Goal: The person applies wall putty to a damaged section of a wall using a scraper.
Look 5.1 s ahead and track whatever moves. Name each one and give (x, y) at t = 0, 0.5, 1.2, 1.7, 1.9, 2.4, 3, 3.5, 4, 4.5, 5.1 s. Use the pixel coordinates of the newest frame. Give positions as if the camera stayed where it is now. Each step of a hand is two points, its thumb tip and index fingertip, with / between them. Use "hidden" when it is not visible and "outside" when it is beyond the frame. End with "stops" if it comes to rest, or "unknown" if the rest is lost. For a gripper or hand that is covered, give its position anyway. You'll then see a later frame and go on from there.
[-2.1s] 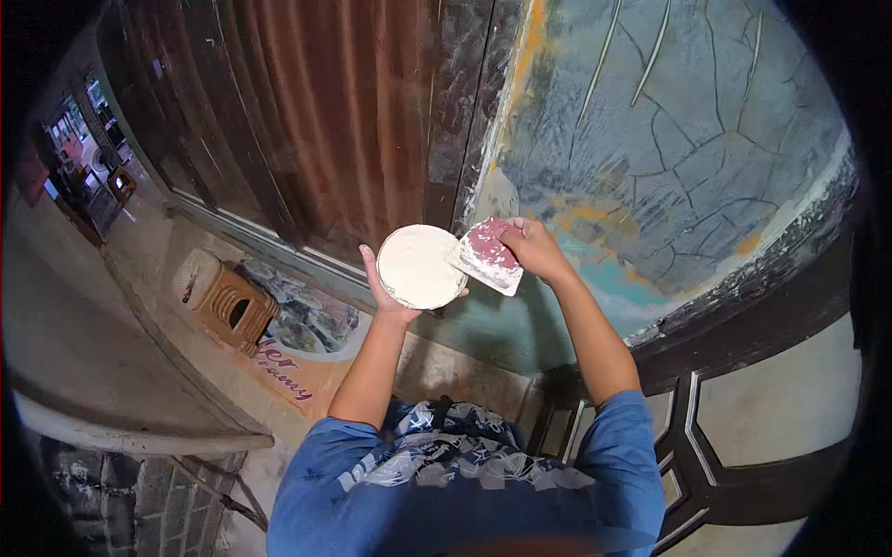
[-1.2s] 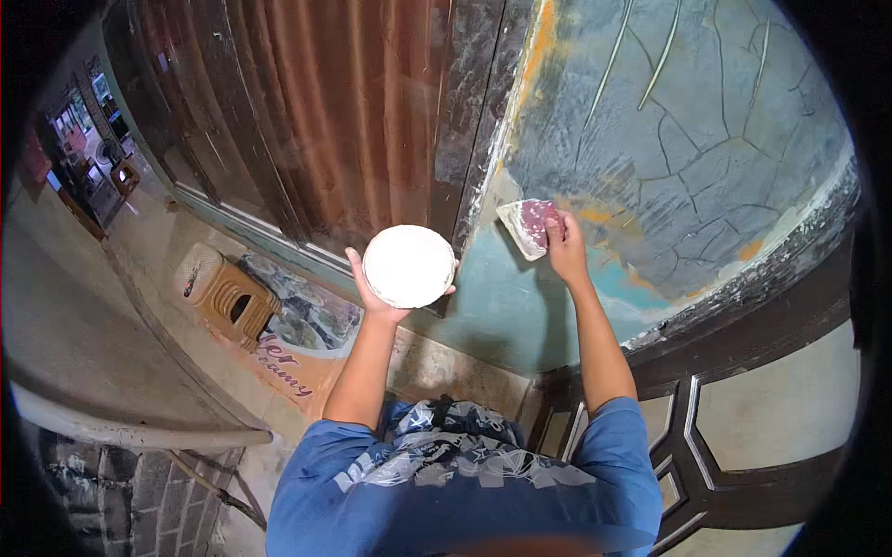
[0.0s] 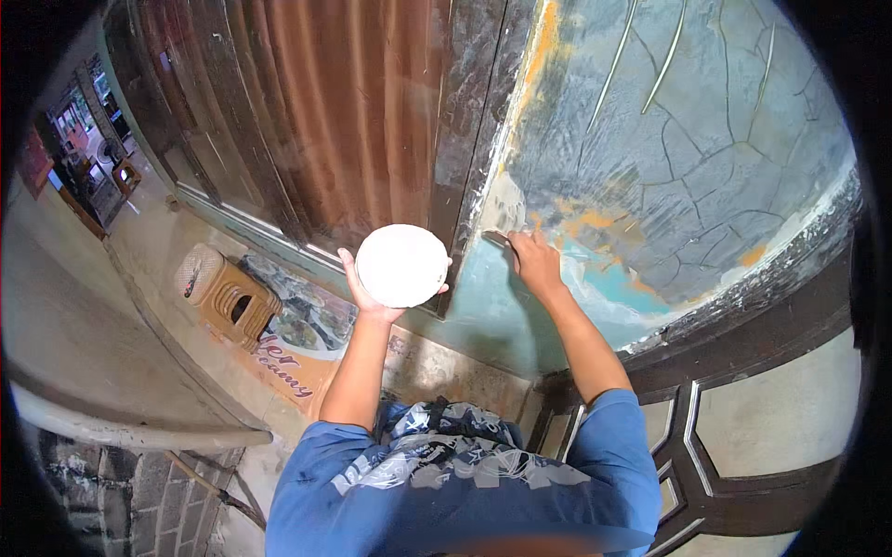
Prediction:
round tub of white putty: (403, 268) (404, 268) (398, 270) (402, 272) (400, 273) (417, 276) (462, 279) (457, 306) (412, 302) (411, 278) (411, 272)
red plastic putty scraper: (498, 240) (502, 238) (496, 241) (501, 243) (508, 229) (515, 237) (531, 265) (562, 241) (509, 244) (512, 240) (505, 251)
right hand: (517, 249)/(511, 235) (516, 246)/(514, 237) (515, 249)/(512, 237) (514, 250)/(512, 241) (525, 242)/(522, 232) (535, 224)/(531, 217) (543, 244)/(532, 242) (581, 230)/(572, 227) (525, 255)/(523, 241) (531, 254)/(526, 240) (524, 261)/(518, 251)

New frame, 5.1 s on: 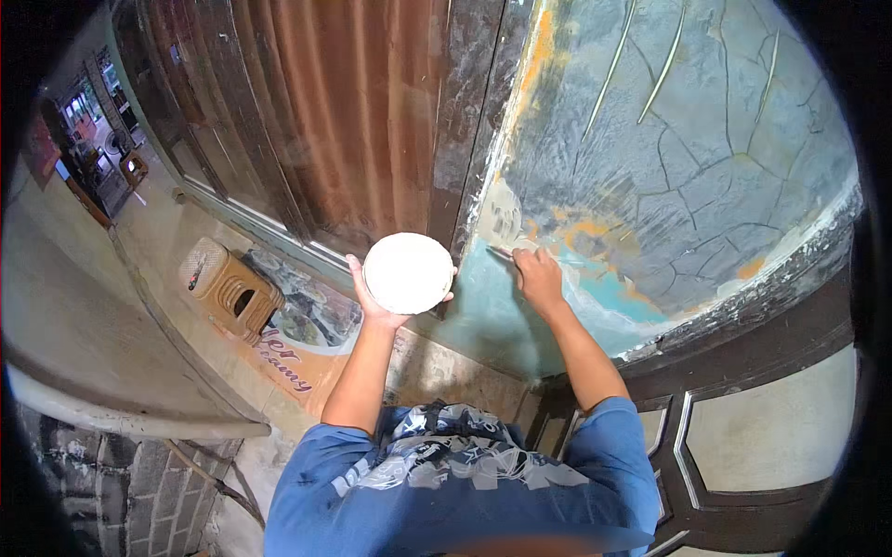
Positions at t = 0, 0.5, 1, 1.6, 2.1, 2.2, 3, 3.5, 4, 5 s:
round tub of white putty: (408, 273) (418, 269) (415, 270) (412, 270) (414, 273) (417, 275) (463, 296) (475, 303) (420, 289) (387, 274)
red plastic putty scraper: (503, 255) (508, 257) (510, 248) (510, 246) (514, 253) (510, 257) (527, 286) (541, 285) (523, 245) (492, 241)
left hand: (343, 258)/(409, 235) (354, 249)/(422, 230) (355, 251)/(423, 233) (351, 251)/(419, 233) (352, 255)/(419, 235) (354, 256)/(423, 237) (399, 274)/(466, 258) (411, 281)/(480, 263) (356, 273)/(428, 249) (327, 257)/(387, 238)
right hand: (522, 266)/(516, 256) (525, 266)/(519, 255) (529, 262)/(526, 250) (527, 258)/(523, 248) (530, 263)/(527, 254) (527, 265)/(524, 256) (537, 268)/(529, 267) (550, 268)/(538, 269) (541, 242)/(542, 233) (512, 255)/(507, 241)

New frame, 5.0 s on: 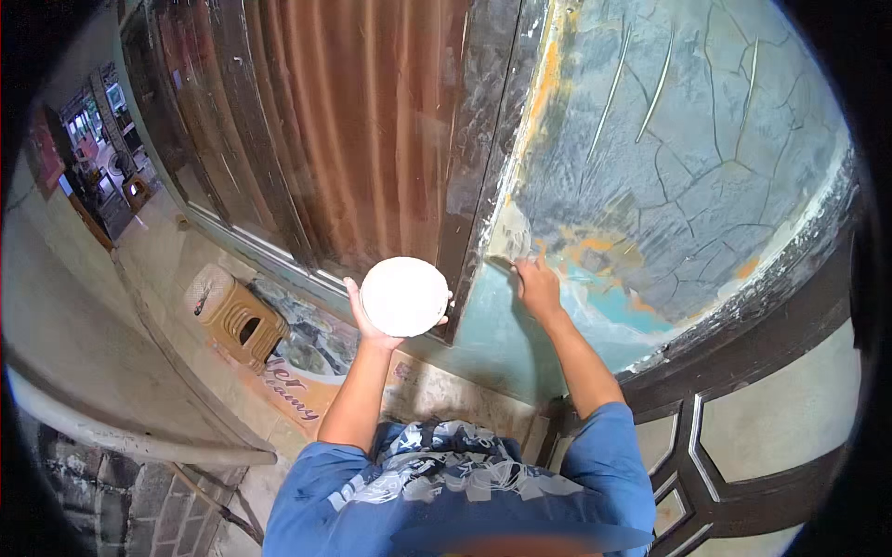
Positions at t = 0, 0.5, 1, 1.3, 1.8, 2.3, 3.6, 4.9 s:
round tub of white putty: (404, 297) (409, 293) (420, 294) (427, 294) (440, 297) (439, 299) (409, 296) (413, 294)
red plastic putty scraper: (502, 263) (497, 277) (502, 265) (512, 265) (504, 290) (514, 283) (503, 269) (504, 263)
right hand: (521, 276)/(516, 263) (514, 286)/(511, 273) (519, 277)/(517, 267) (530, 251)/(526, 245) (511, 270)/(508, 271) (522, 269)/(512, 274) (518, 277)/(517, 266) (519, 277)/(515, 263)

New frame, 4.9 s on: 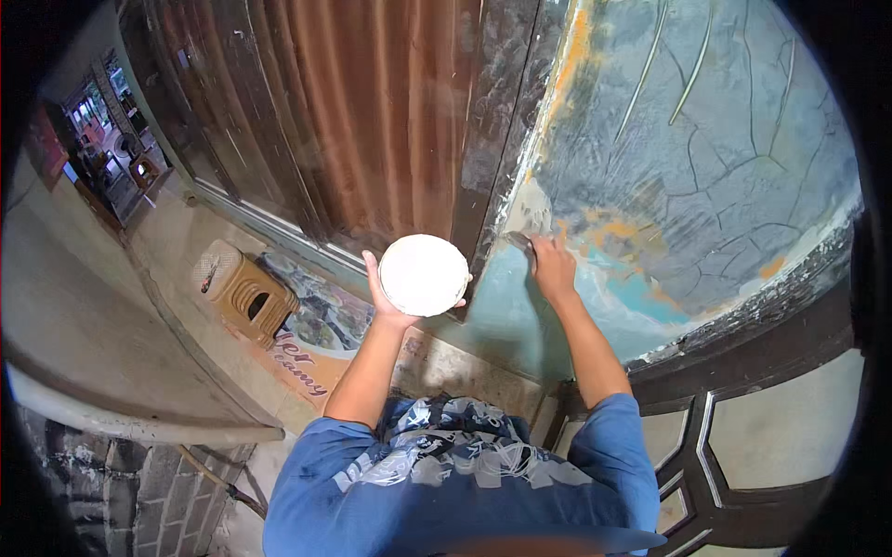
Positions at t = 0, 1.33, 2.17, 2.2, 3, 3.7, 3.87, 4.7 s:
round tub of white putty: (424, 274) (465, 282) (449, 288) (448, 288) (425, 288) (414, 291) (414, 291) (423, 284)
red plastic putty scraper: (520, 242) (536, 264) (543, 240) (542, 240) (521, 256) stops
left hand: (361, 252)/(430, 237) (400, 259)/(472, 242) (388, 265)/(459, 250) (384, 264)/(456, 249) (362, 265)/(433, 250) (352, 270)/(419, 254) (352, 270)/(419, 253) (359, 258)/(431, 245)
right hand: (535, 257)/(531, 243) (546, 242)/(536, 241) (562, 232)/(552, 230) (563, 231)/(553, 229) (538, 263)/(535, 251) stops

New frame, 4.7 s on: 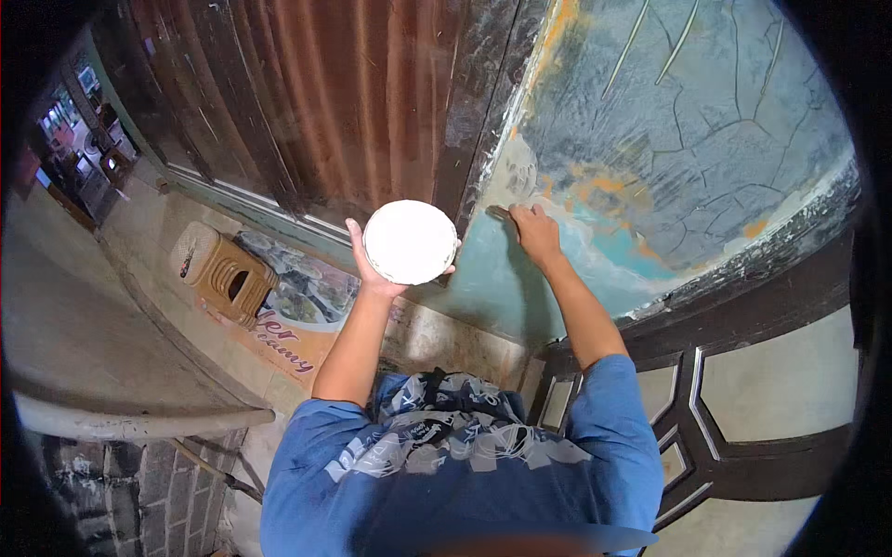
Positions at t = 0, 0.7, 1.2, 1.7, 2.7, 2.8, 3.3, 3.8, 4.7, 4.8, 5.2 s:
round tub of white putty: (410, 242) (409, 244) (434, 242) (437, 242) (416, 243) (413, 245) (413, 242) (418, 241) (425, 242) (430, 241) (444, 242)
red plastic putty scraper: (500, 213) (504, 204) (501, 230) (508, 232) (514, 208) (511, 212) (505, 216) (513, 215) (508, 227) (504, 232) (528, 233)
left hand: (344, 220)/(416, 203) (343, 225)/(412, 207) (369, 215)/(441, 204) (374, 215)/(444, 205) (352, 222)/(421, 205) (351, 224)/(419, 206) (348, 224)/(417, 205) (353, 220)/(426, 203) (362, 218)/(433, 204) (367, 216)/(438, 203) (382, 213)/(459, 204)
right hand: (519, 221)/(513, 209) (521, 213)/(520, 203) (513, 203)/(506, 206) (517, 207)/(510, 214) (531, 216)/(530, 206) (529, 222)/(525, 210) (525, 230)/(520, 215) (528, 227)/(525, 214) (525, 206)/(517, 207) (520, 210)/(511, 212) (540, 214)/(530, 213)

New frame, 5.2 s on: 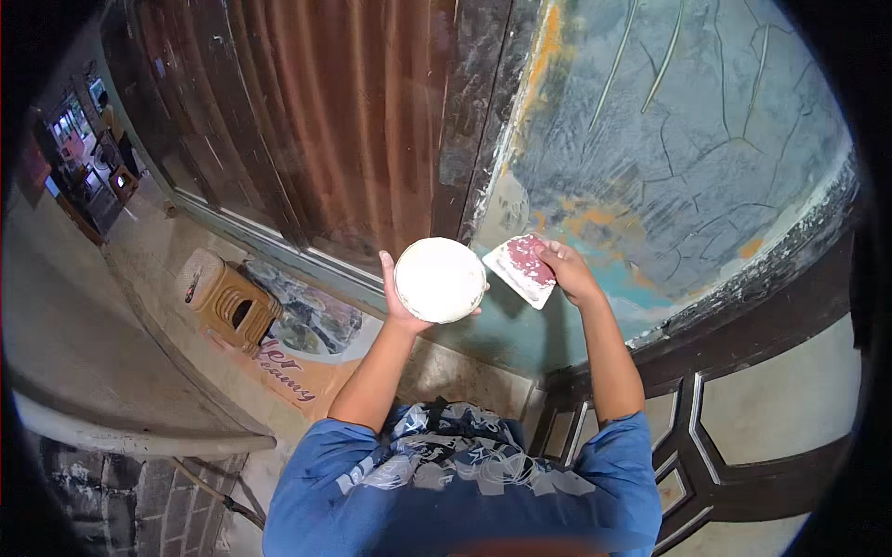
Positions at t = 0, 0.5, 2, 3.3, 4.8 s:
round tub of white putty: (439, 280) (445, 280) (422, 284) (402, 284) (408, 283)
red plastic putty scraper: (523, 269) (513, 271) (515, 248) stops
left hand: (378, 251)/(454, 242) (382, 252)/(452, 242) (361, 262)/(430, 247) (340, 263)/(411, 246) (344, 262)/(416, 245)

